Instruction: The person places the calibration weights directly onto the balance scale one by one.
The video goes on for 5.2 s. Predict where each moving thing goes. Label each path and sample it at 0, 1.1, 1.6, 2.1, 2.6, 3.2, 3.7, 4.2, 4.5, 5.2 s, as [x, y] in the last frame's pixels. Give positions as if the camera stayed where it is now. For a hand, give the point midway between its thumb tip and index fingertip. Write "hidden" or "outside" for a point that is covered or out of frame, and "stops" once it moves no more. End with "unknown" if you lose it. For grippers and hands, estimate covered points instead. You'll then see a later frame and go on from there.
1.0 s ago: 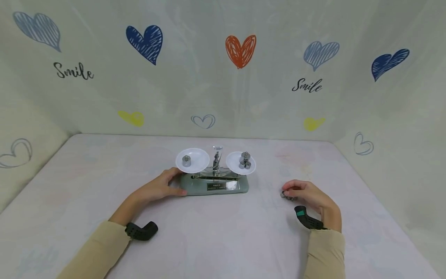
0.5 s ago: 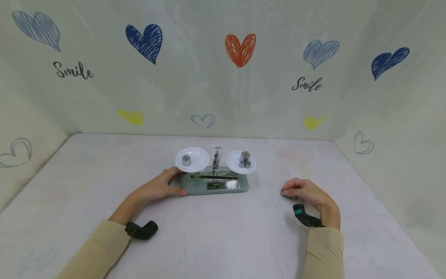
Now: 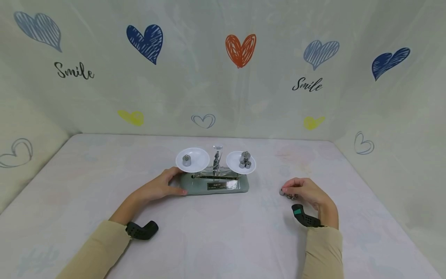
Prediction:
larger steel calibration weight: [282, 191] [264, 168] [235, 162] [216, 161] [206, 162] [201, 163] [196, 163] stops
right hand: [282, 192] [262, 166] [233, 161] [214, 161] [205, 161] [200, 163] [195, 163] [193, 166] [193, 165] [203, 159]

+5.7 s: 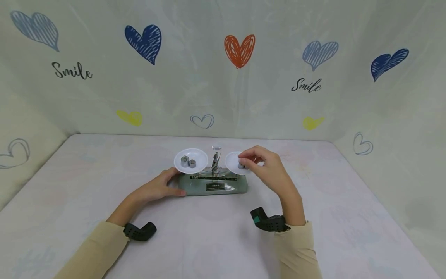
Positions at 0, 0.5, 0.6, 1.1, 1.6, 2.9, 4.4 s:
medium steel calibration weight: [288, 197] [288, 197] [288, 197] [288, 197] [289, 196] [282, 186] [224, 170]
right hand: [239, 161] [279, 171] [283, 176] [289, 194] [287, 198] [282, 186] [222, 169]

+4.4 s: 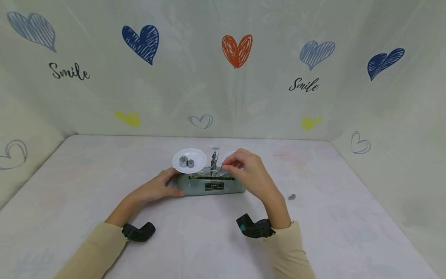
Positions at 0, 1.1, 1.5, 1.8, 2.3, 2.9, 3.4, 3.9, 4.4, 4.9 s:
medium steel calibration weight: [222, 170] [195, 168] [194, 167] [194, 166] [191, 161] stops
right hand: [221, 169] [192, 169] [191, 169] [191, 167] [190, 167] [188, 166] [191, 165] [218, 167] [252, 167] [274, 177]

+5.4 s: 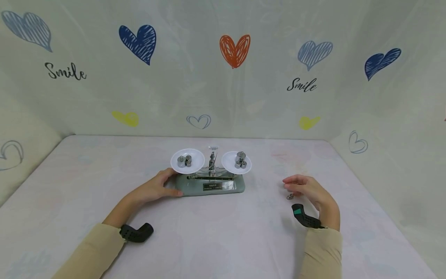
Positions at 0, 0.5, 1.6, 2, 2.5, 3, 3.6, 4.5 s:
small steel calibration weight: [291, 195] [292, 196] [291, 194] [287, 189] [276, 177] [256, 169] [230, 169] [195, 168]
right hand: [283, 186] [291, 198] [291, 198] [286, 191] [276, 178] [256, 169] [228, 168] [191, 168]

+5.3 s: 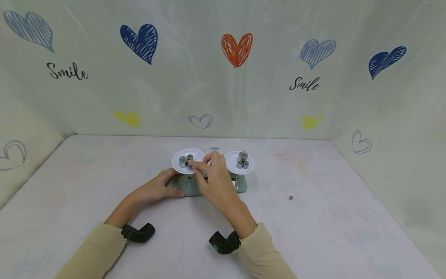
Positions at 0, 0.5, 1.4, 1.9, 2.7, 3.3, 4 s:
right hand: [189, 168] [188, 169] [199, 163] [239, 165] [288, 190] [292, 200] [292, 199]

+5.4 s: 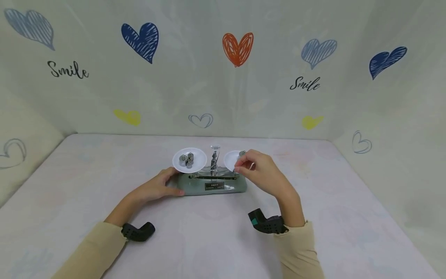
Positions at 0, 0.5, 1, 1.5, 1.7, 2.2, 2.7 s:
tiny steel calibration weight: [235, 171] [204, 169] [196, 168] stops
right hand: [234, 171] [203, 169] [193, 167] [192, 168] [192, 167] [192, 166] [206, 155]

